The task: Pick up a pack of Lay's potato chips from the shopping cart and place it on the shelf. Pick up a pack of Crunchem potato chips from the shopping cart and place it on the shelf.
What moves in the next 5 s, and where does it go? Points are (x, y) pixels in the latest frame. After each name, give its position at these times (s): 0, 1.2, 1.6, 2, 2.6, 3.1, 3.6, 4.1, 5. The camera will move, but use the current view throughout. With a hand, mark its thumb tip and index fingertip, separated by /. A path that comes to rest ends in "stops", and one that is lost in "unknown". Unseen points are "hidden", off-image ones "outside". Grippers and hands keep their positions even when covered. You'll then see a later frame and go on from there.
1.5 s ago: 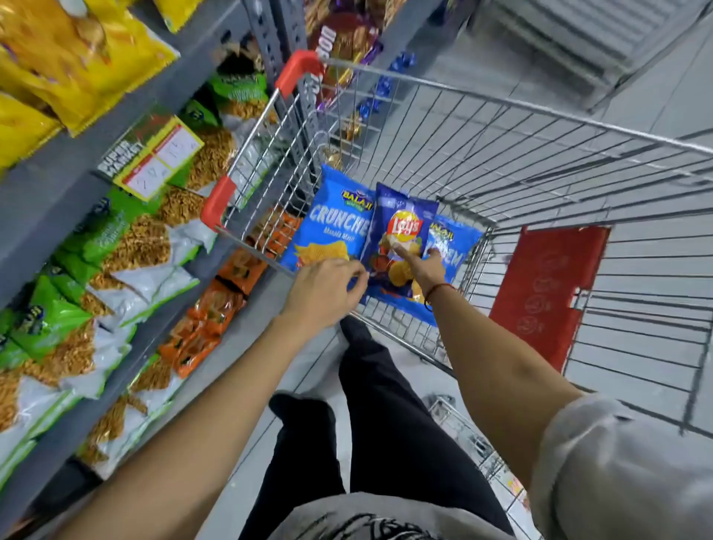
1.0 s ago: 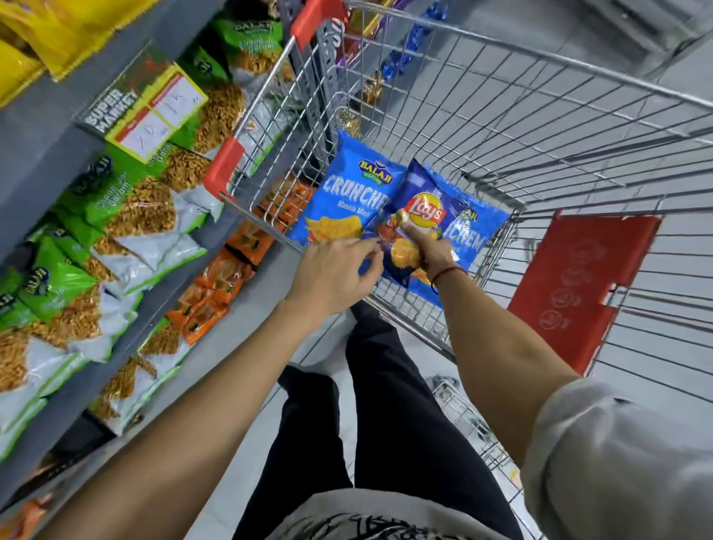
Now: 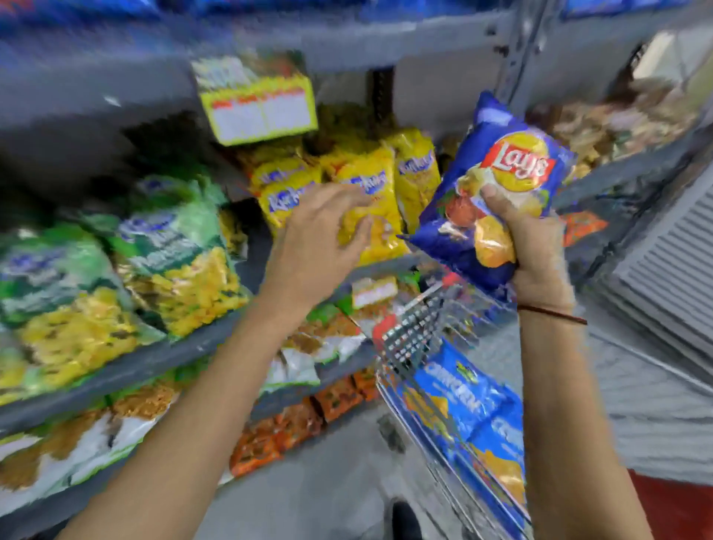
dark blue Lay's chips pack: (494, 195) outside outside outside hidden hidden hidden hidden hidden
blue Balaji Crunchem chips pack: (451, 395) (451, 395) (451, 395) (451, 395) (451, 395) (443, 382) (444, 384) (480, 344) (560, 22)
left hand: (367, 213)/(368, 202) outside outside outside/(4, 175) (413, 344)/(407, 334) (442, 368)/(422, 349) (441, 381)/(420, 379) (462, 346)/(446, 349) (498, 87)/(479, 60)
right hand: (482, 182)/(491, 180) outside outside outside (462, 346)/(470, 356) (455, 397)/(459, 405) (444, 394)/(456, 399) (489, 361)/(505, 361) (562, 79)/(585, 50)

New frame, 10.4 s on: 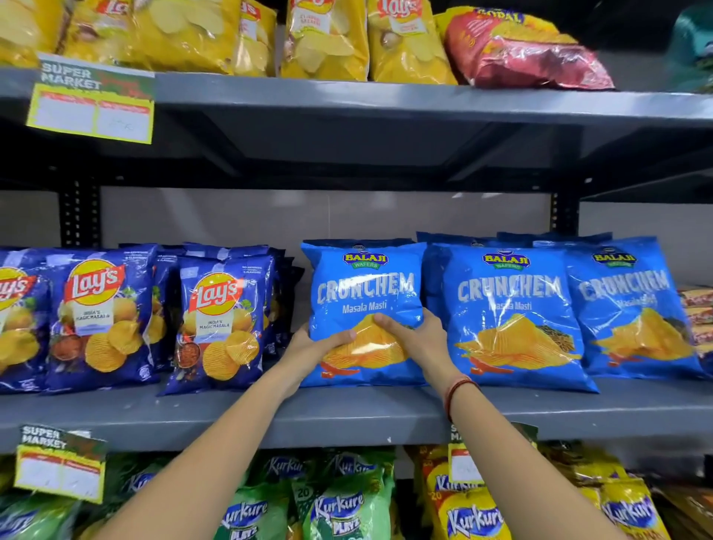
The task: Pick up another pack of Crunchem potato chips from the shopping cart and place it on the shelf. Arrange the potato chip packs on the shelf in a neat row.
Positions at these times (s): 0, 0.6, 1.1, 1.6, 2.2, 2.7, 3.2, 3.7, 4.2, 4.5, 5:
dark blue Lay's chips pack: (221, 320) (221, 320) (218, 325) (217, 313) (210, 313) (199, 317) stops
blue Balaji Crunchem chips pack: (515, 315) (515, 315) (515, 315) (515, 315) (515, 315) (515, 315) (515, 315) (515, 315) (515, 315) (501, 315) (498, 307)
left hand: (354, 333)/(340, 322) (262, 375)/(251, 347) (199, 424)/(194, 408) (197, 428)/(193, 410) (197, 431)/(192, 408) (266, 365)/(259, 351) (340, 363)/(335, 332) (345, 376)/(338, 343) (413, 313)/(390, 278) (492, 319)/(445, 307) (492, 321)/(468, 318)
right hand: (375, 316)/(391, 311) (324, 313)/(347, 291) (212, 366)/(223, 349) (186, 360)/(234, 332) (192, 351)/(247, 334) (373, 302)/(405, 288) (371, 305)/(382, 310) (378, 309)/(395, 305) (481, 283)/(518, 263) (524, 307)/(560, 310) (523, 317)/(533, 302)

